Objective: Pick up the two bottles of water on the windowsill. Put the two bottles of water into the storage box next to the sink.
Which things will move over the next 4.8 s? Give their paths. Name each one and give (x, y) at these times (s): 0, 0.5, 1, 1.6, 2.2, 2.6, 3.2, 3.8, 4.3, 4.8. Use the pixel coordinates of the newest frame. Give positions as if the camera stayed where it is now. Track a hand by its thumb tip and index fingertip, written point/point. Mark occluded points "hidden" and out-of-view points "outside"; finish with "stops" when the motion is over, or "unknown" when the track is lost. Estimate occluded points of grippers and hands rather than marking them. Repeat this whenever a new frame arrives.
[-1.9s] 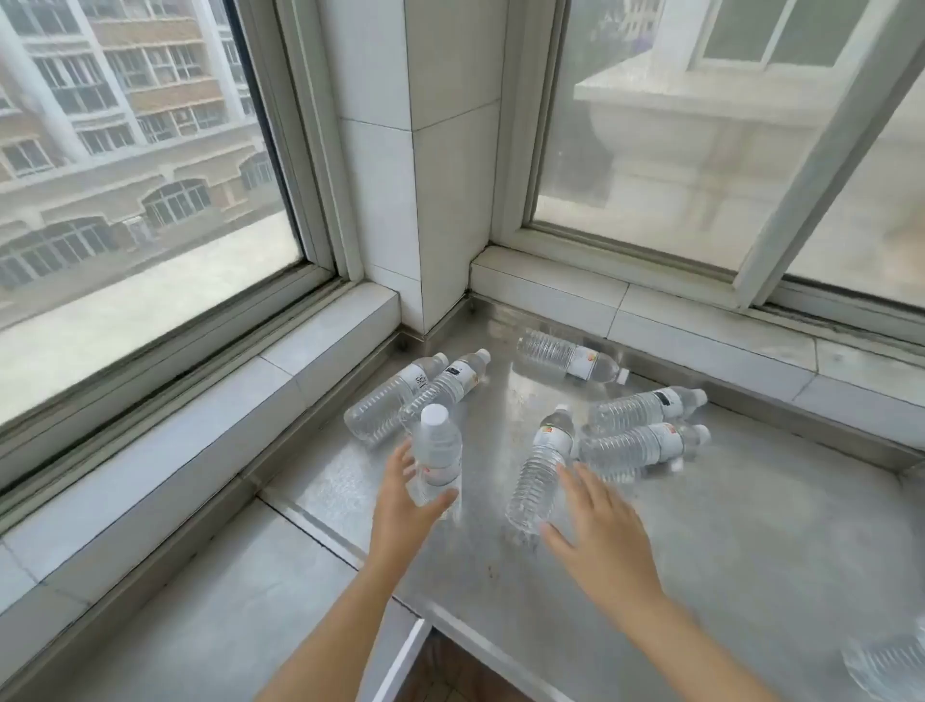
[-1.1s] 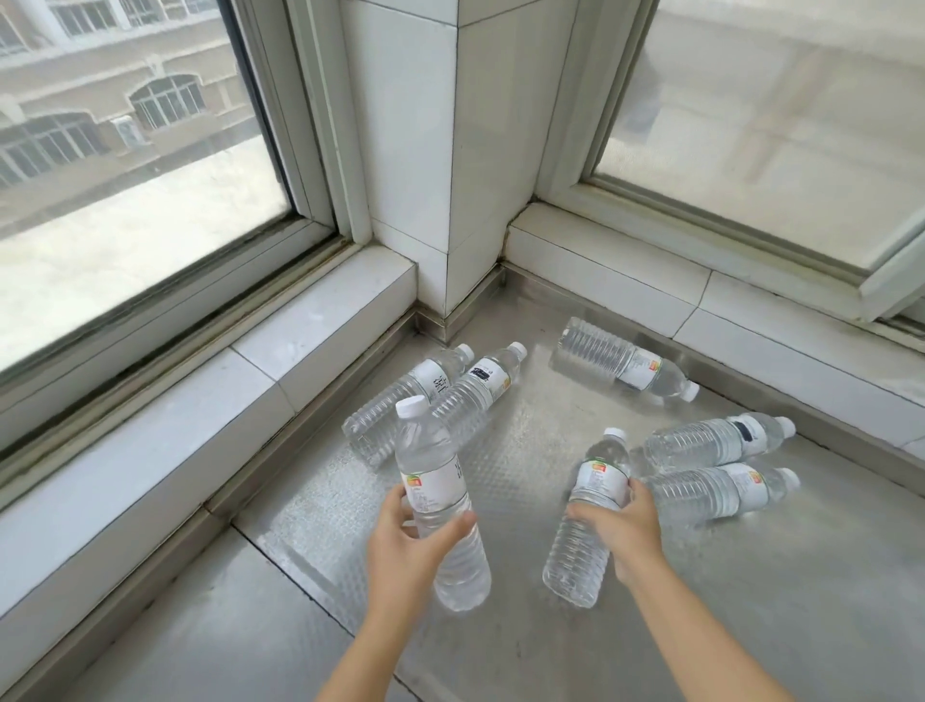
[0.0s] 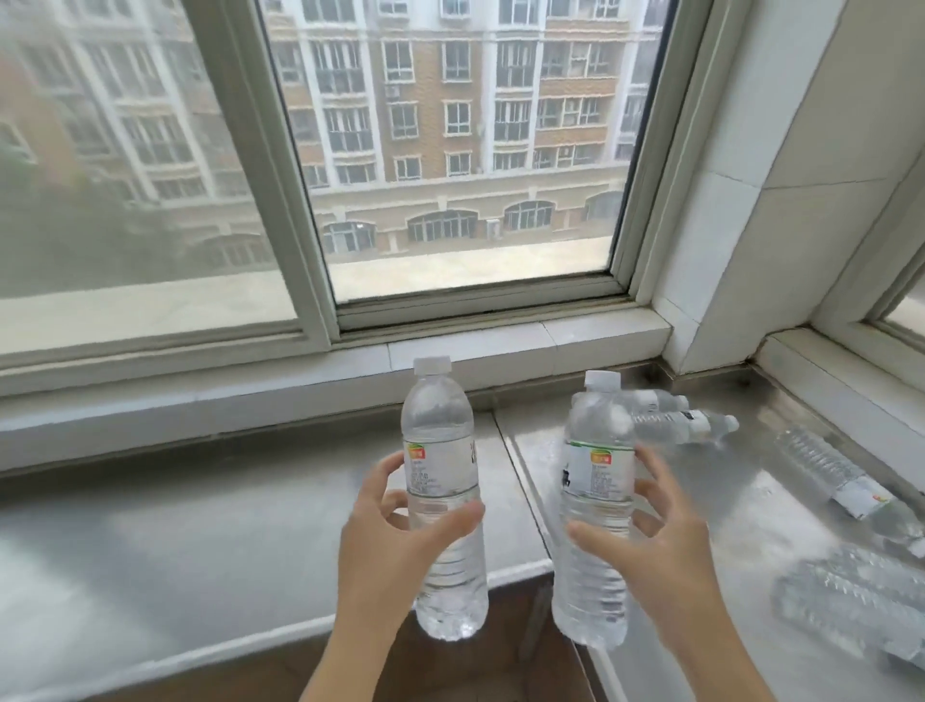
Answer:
clear water bottle with white cap: (442, 496) outside hidden hidden hidden hidden hidden hidden hidden hidden
clear water bottle with white cap: (596, 507) (32, 697) hidden hidden hidden hidden hidden hidden hidden hidden
left hand: (484, 513)/(420, 452) outside unknown
right hand: (568, 533)/(629, 440) outside/(64, 571) unknown

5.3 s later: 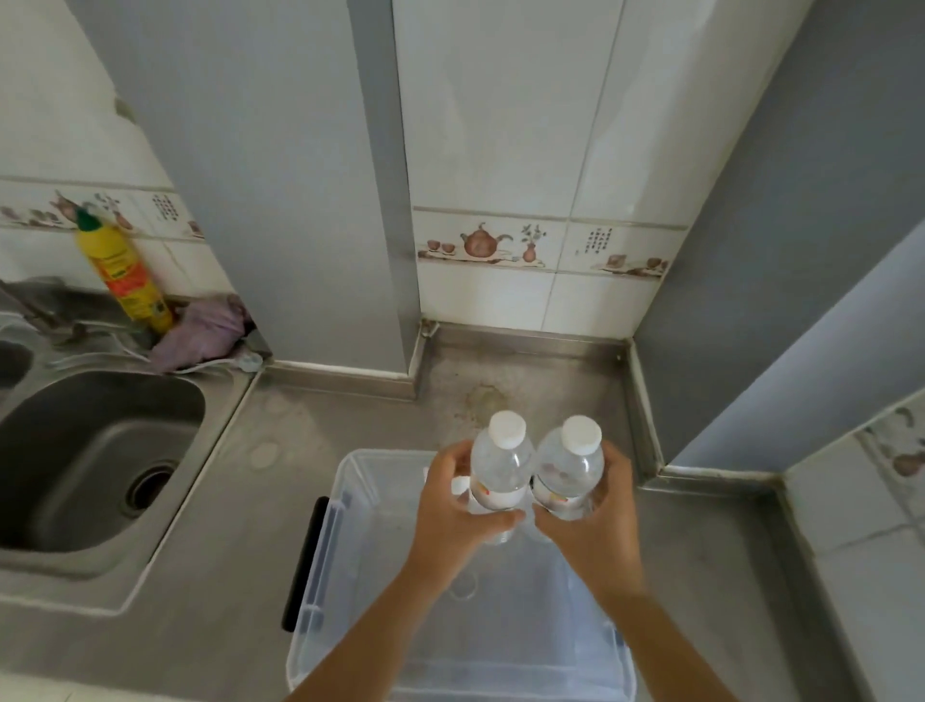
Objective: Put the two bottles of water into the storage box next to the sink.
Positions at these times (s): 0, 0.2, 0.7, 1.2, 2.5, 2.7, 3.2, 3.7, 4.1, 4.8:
clear water bottle with white cap: (500, 475) (502, 476) (502, 480) (500, 485) (502, 584) (502, 584) hidden hidden hidden hidden
clear water bottle with white cap: (565, 475) (566, 483) (560, 484) (560, 491) (571, 590) (571, 590) hidden hidden hidden hidden
left hand: (524, 520)/(483, 453) (524, 518)/(487, 456) (529, 522)/(490, 460) (521, 518)/(482, 461) outside outside unknown
right hand: (530, 511)/(583, 447) (530, 510)/(580, 449) (528, 509)/(578, 442) (559, 506)/(590, 451) outside unknown

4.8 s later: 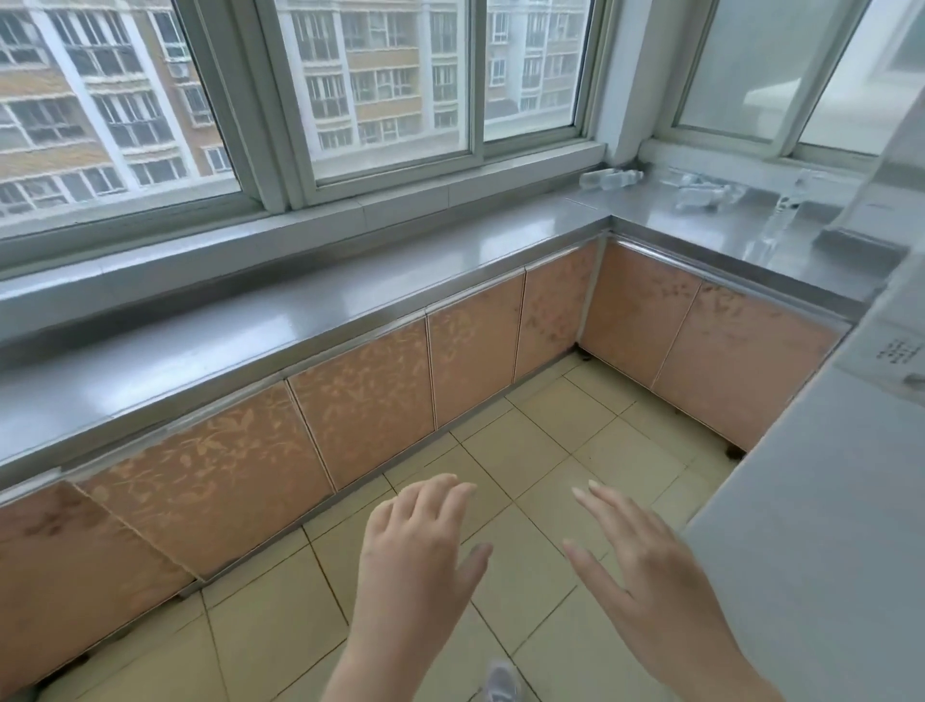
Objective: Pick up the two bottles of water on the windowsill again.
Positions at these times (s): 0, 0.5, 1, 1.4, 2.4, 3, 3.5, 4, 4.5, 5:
clear water bottle with green leaf label: (782, 217) (782, 217) (782, 217) (782, 217) (782, 217) (782, 217) (789, 213) (776, 195) (761, 195) (769, 190)
clear water bottle with white cap: (702, 198) (702, 198) (702, 198) (702, 198) (702, 198) (702, 198) (702, 198) (702, 198) (713, 198) (749, 159)
left hand: (487, 575)/(467, 510) (494, 357)/(483, 321) (526, 263)/(523, 239) (578, 233)/(579, 215) (712, 181)/(715, 171) (754, 189)/(754, 183) (751, 193)/(749, 190) (710, 200)/(717, 188) (713, 200)/(718, 191) (750, 164)/(756, 151)
right hand: (574, 548)/(569, 489) (545, 311)/(549, 305) (565, 227)/(575, 225) (612, 202)/(620, 204) (739, 166)/(752, 164) (779, 196)/(817, 181) (778, 205)/(804, 185) (766, 181)/(789, 171) (752, 181)/(777, 171) (756, 173)/(786, 167)

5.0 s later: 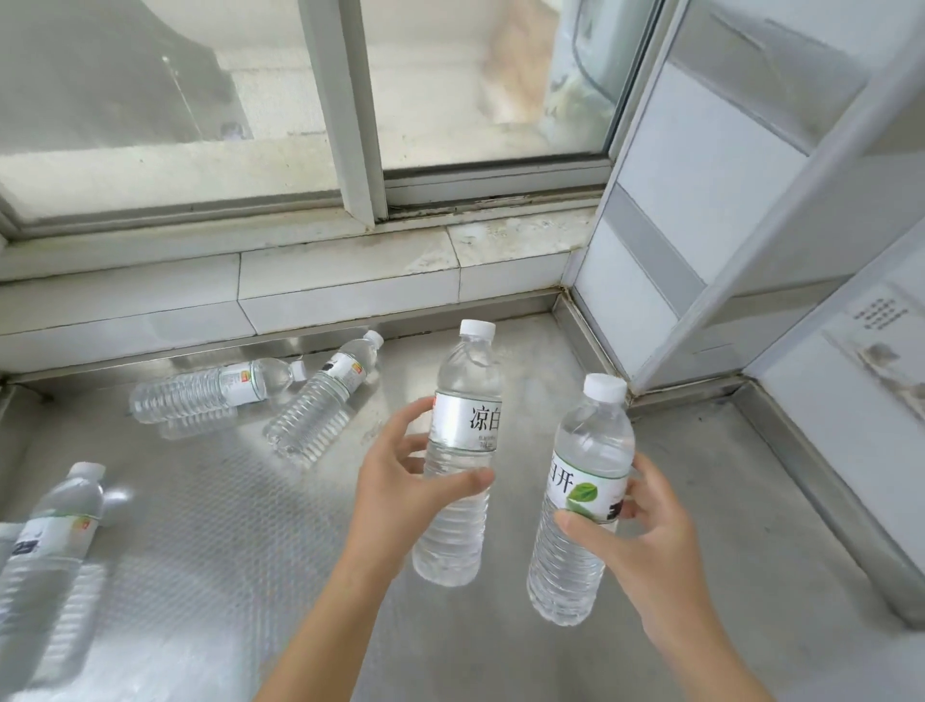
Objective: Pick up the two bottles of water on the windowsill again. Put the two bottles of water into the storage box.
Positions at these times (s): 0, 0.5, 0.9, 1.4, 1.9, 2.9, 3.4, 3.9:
clear water bottle with green leaf label: (582, 501) outside outside hidden hidden hidden hidden hidden
clear water bottle with white cap: (461, 452) outside hidden hidden hidden hidden hidden hidden
left hand: (491, 482)/(447, 401) outside/(820, 633) unknown
right hand: (555, 528)/(599, 450) outside unknown

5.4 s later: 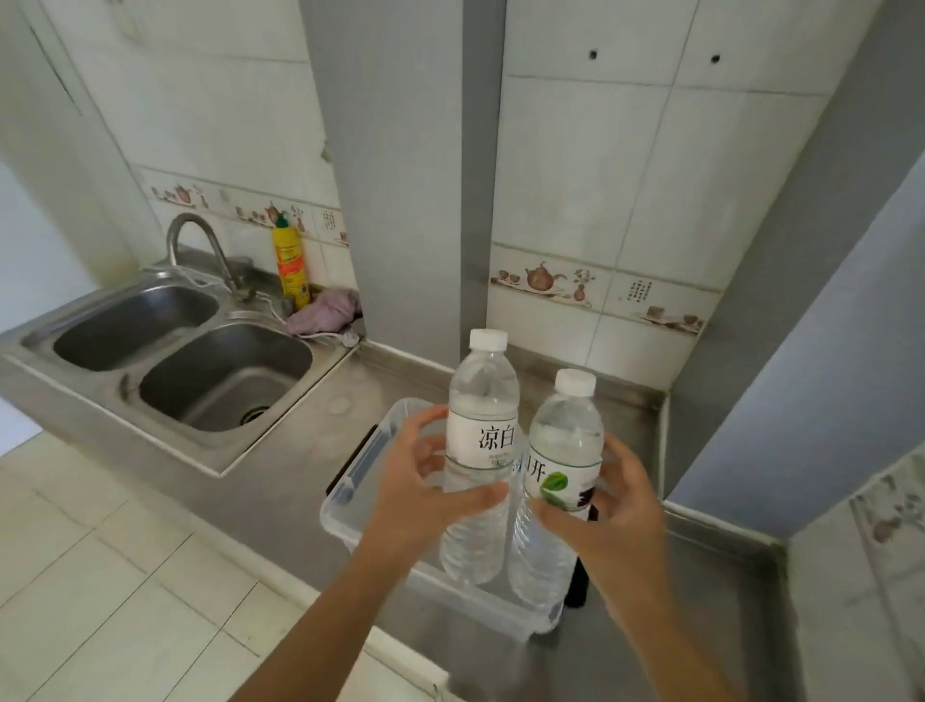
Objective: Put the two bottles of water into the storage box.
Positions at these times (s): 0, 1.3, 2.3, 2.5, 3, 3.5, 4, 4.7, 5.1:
clear water bottle with green leaf label: (556, 489) (533, 513) (534, 506) (534, 506) (534, 506) hidden hidden hidden hidden
clear water bottle with white cap: (480, 456) (489, 495) (492, 476) (492, 476) (492, 476) hidden hidden hidden hidden
left hand: (503, 499)/(455, 415) (484, 530)/(478, 469) (482, 553)/(497, 520) (499, 605)/(516, 565) outside unknown
right hand: (529, 515)/(585, 435) (509, 530)/(538, 471) (553, 619)/(598, 594) outside/(629, 687) unknown

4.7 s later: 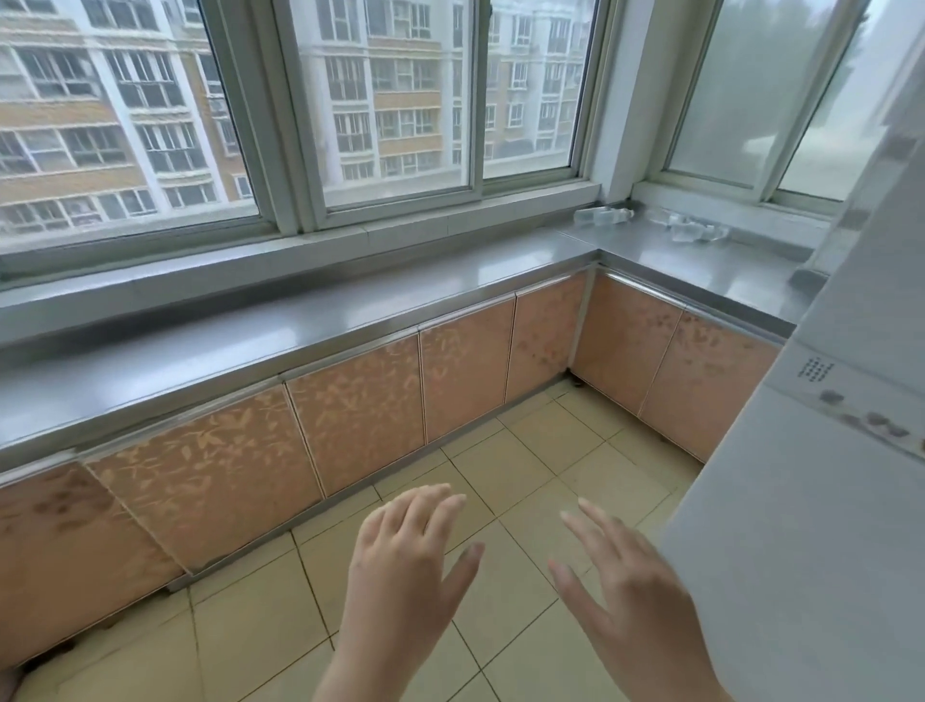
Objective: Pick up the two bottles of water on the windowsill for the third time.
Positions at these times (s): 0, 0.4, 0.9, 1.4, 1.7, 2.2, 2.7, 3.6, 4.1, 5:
clear water bottle with white cap: (590, 216) (590, 216) (590, 216) (590, 216) (590, 216) (590, 216) (590, 216) (597, 215) (598, 209) (594, 171)
clear water bottle with green leaf label: (613, 217) (613, 217) (613, 217) (613, 217) (613, 217) (613, 217) (613, 217) (614, 217) (615, 213) (609, 176)
left hand: (475, 548)/(460, 513) (471, 376)/(462, 366) (493, 280)/(490, 278) (565, 238)/(562, 238) (577, 224)/(572, 224) (603, 200)/(601, 201) (614, 194)/(607, 198) (600, 215)/(599, 207) (604, 209)/(599, 201) (608, 170)/(590, 159)
right hand: (561, 550)/(558, 530) (525, 363)/(530, 364) (527, 274)/(536, 284) (591, 238)/(597, 242) (603, 223)/(607, 227) (625, 196)/(629, 201) (635, 190)/(636, 196) (610, 209)/(618, 215) (611, 209)/(618, 210) (610, 178)/(610, 167)

